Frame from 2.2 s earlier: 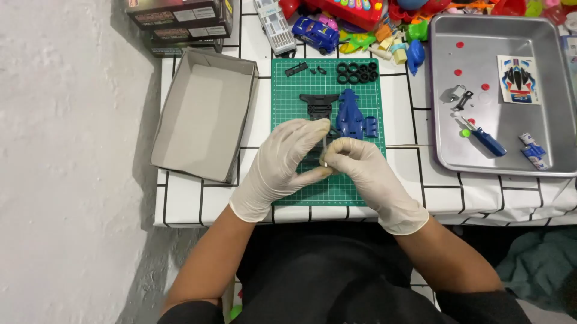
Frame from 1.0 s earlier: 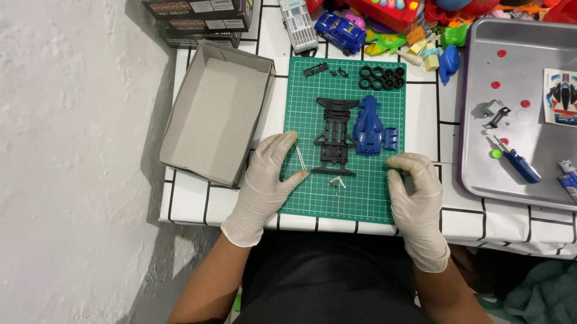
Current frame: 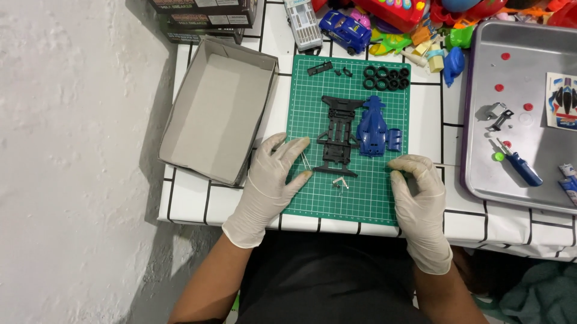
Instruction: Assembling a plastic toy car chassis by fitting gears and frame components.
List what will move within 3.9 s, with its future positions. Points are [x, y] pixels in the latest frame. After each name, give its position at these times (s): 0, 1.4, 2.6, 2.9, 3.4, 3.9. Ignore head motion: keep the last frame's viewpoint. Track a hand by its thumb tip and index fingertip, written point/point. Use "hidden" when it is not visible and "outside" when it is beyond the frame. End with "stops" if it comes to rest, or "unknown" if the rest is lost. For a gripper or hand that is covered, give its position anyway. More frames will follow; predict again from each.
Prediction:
left hand: [312, 172]/[308, 140] [302, 174]/[296, 141] [304, 175]/[302, 145] [303, 176]/[300, 145] [313, 180]/[303, 141] [314, 209]/[295, 125]
right hand: [395, 170]/[392, 164] [396, 170]/[395, 165] [398, 169]/[394, 165] [397, 170]/[394, 168] [398, 170]/[395, 166] [503, 163]/[505, 142]

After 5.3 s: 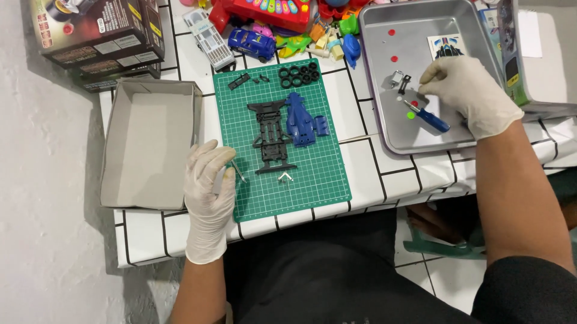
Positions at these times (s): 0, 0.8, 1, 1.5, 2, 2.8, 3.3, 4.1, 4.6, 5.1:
small red plastic roller: [391, 32] [391, 32] [391, 32] [391, 32] [391, 32] [391, 32] [344, 57] [240, 112] [226, 135] [226, 137]
small red plastic roller: [414, 103] [406, 66] [404, 57] hidden hidden hidden hidden hidden hidden hidden
left hand: [228, 167]/[229, 154] [225, 165]/[229, 156] [224, 167]/[228, 158] [224, 167]/[228, 157] [223, 166]/[229, 157] [222, 166]/[229, 159] [221, 166]/[228, 160] [211, 172]/[214, 152] [240, 164]/[209, 134] [242, 164]/[213, 133]
right hand: [423, 92]/[422, 89] [408, 90]/[409, 90] [407, 63]/[404, 56] [394, 65]/[392, 57] [399, 64]/[394, 59] [396, 45]/[397, 38] [392, 41]/[394, 34] [248, 117]/[244, 112] [236, 135]/[232, 136] [240, 130]/[236, 133]

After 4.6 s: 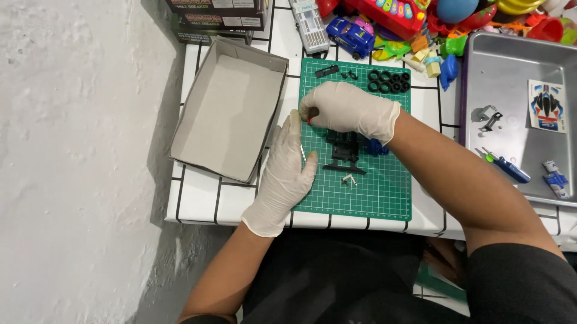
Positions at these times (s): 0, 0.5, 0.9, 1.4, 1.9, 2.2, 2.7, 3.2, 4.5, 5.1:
left hand: [313, 152]/[296, 114] [315, 152]/[299, 113] [315, 152]/[299, 113] [316, 152]/[300, 114] [316, 153]/[301, 116] [316, 154]/[303, 116] [316, 155]/[304, 117] [315, 154]/[303, 116] [314, 155]/[304, 117] [319, 150]/[311, 113]
right hand: [314, 121]/[308, 121] [318, 118]/[313, 120] [316, 118]/[310, 119] [316, 122]/[308, 123] [322, 123]/[316, 121] [327, 120]/[322, 119] [323, 120]/[318, 119] [322, 121]/[316, 117] [322, 119]/[319, 117] [388, 178]/[392, 177]

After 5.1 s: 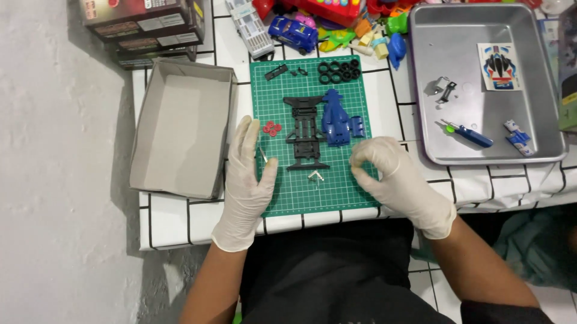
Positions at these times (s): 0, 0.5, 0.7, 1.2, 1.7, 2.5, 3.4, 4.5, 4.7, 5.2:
left hand: [273, 155]/[257, 120] [277, 155]/[267, 124] [279, 158]/[272, 131] [277, 156]/[274, 133] stops
right hand: [351, 169]/[353, 168] [419, 145]/[416, 137] [475, 103]/[471, 94] [466, 94]/[458, 97] [464, 92]/[456, 90] [447, 78]/[439, 80] [455, 86]/[444, 86] [454, 90]/[448, 89] [465, 76]/[457, 73] [454, 82]/[446, 84]

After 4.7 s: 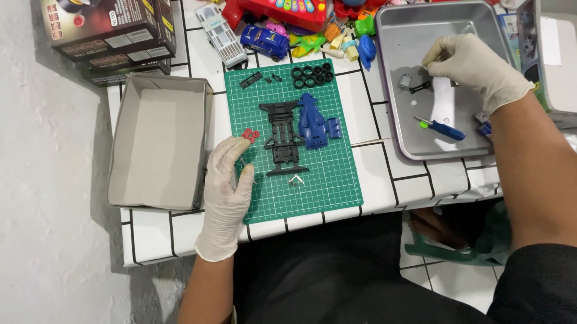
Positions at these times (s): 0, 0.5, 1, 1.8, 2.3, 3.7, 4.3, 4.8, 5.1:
left hand: [249, 164]/[246, 144] [250, 165]/[246, 144] [251, 164]/[247, 144] [250, 165]/[247, 145] [246, 165]/[244, 145] [248, 164]/[246, 146] [247, 164]/[245, 146] [241, 166]/[239, 146] [238, 165]/[234, 145]
right hand: [434, 72]/[426, 70] [425, 79]/[418, 80] [423, 82]/[417, 79] [427, 82]/[419, 85] [423, 55]/[413, 54] [408, 67]/[402, 70] [406, 68]/[397, 72] [415, 57]/[407, 58] [371, 64]/[370, 61]

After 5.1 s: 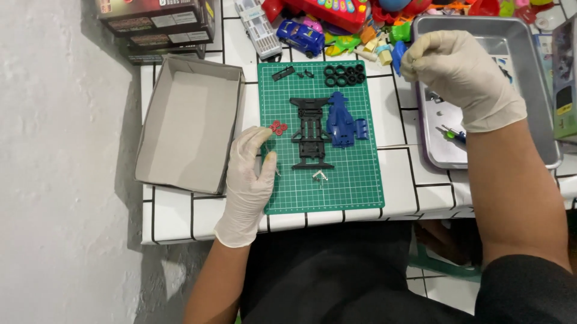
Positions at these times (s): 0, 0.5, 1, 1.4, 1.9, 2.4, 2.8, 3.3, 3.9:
left hand: [272, 152]/[269, 132] [259, 150]/[265, 132] [267, 151]/[266, 133] [268, 151]/[266, 131] [267, 154]/[273, 150] [271, 155]/[278, 152] [269, 152]/[279, 145] [276, 150]/[285, 134] [277, 151]/[286, 139]
right hand: [412, 66]/[412, 63] [285, 145]/[279, 142] [277, 144]/[283, 145] [278, 152]/[277, 145] [309, 123]/[310, 116] [335, 100]/[340, 101] [345, 94]/[348, 95] [347, 93]/[350, 94] [353, 89]/[361, 90]

